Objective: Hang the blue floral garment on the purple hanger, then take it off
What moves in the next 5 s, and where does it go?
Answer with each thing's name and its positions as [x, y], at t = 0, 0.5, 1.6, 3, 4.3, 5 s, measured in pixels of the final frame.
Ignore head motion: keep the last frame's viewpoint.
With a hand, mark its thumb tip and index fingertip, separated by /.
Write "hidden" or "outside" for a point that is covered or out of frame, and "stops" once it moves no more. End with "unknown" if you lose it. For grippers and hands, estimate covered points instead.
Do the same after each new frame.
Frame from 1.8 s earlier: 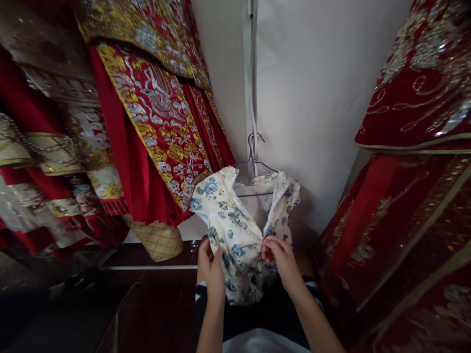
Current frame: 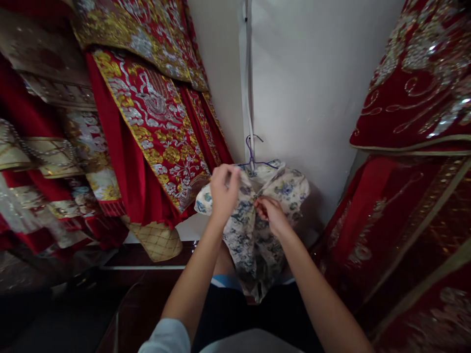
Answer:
white and blue floral garment: [254, 224] [252, 228] [256, 286] [248, 231] [255, 239] [261, 228]
purple wire hanger: [252, 166] [252, 166] [252, 166] [252, 166] [257, 175] [251, 170]
left hand: [238, 171]/[238, 177] [207, 221]/[207, 230] [240, 229]/[240, 237] [203, 226]/[208, 222] [222, 193]/[225, 192] [227, 180]/[228, 182]
right hand: [259, 200]/[258, 206] [270, 229]/[269, 235] [248, 289]/[244, 277] unknown

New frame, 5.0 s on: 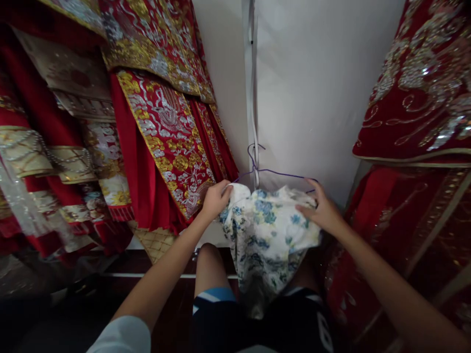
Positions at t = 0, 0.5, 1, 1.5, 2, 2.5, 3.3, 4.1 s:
white and blue floral garment: [266, 235] [272, 225] [272, 229] [264, 220] [207, 289] [262, 225] [254, 230] [256, 229]
purple wire hanger: [258, 177] [255, 173] [257, 175] [229, 180] [207, 226] [228, 206] [259, 179] [259, 184]
left hand: [232, 187]/[234, 189] [221, 182]/[223, 182] [224, 191]/[226, 194] [227, 190]/[224, 200] [228, 189]/[246, 211] unknown

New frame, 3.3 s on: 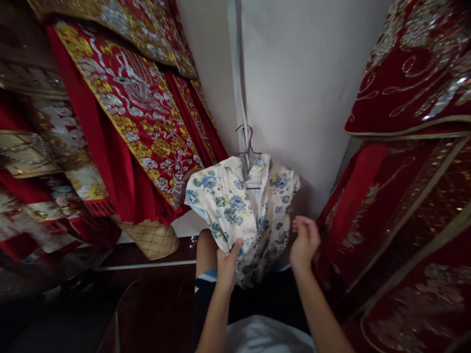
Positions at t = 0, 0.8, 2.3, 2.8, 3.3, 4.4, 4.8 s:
white and blue floral garment: [247, 216] [249, 214] [252, 215] [254, 206] [270, 232] [246, 229] [245, 217]
left hand: [241, 240]/[234, 229] [254, 247]/[250, 238] [240, 164]/[241, 172] unknown
right hand: [299, 215]/[296, 215] [252, 243]/[252, 255] [249, 185]/[247, 192] [253, 210]/[254, 217] [288, 223]/[286, 231] [253, 182]/[258, 184] [263, 183]/[269, 190]

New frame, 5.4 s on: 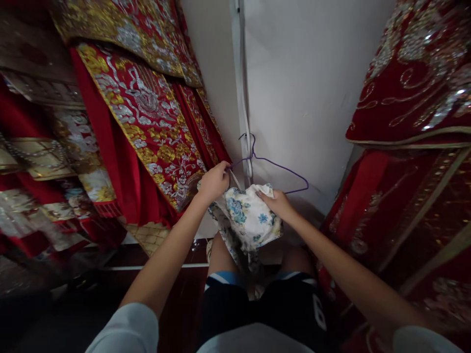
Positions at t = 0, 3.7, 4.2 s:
purple wire hanger: [255, 170] [252, 172] [244, 172]
left hand: [227, 175]/[231, 168] [222, 241]/[231, 237] [220, 245]/[212, 243]
right hand: [258, 193]/[262, 202] [267, 236]/[268, 245] [259, 234]/[262, 248]

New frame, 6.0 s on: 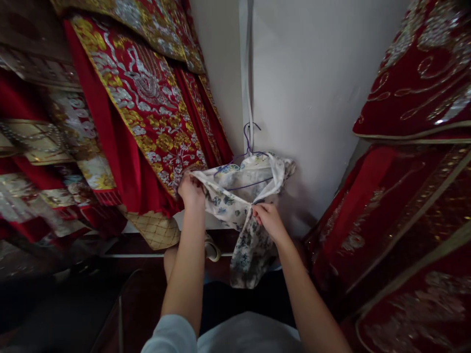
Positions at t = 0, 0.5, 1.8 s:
white and blue floral garment: [247, 208] [258, 211] [260, 230]
left hand: [188, 172]/[193, 173] [222, 215]/[221, 217] [243, 235]/[239, 240]
right hand: [254, 207]/[255, 216] [270, 220]/[273, 231] [271, 194]/[271, 190]

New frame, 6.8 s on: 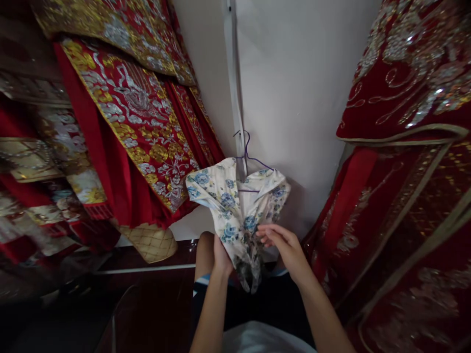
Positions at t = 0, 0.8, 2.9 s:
white and blue floral garment: hidden [237, 216] [249, 215]
right hand: [266, 229]/[258, 229] [257, 230]/[258, 239] [252, 214]/[252, 222]

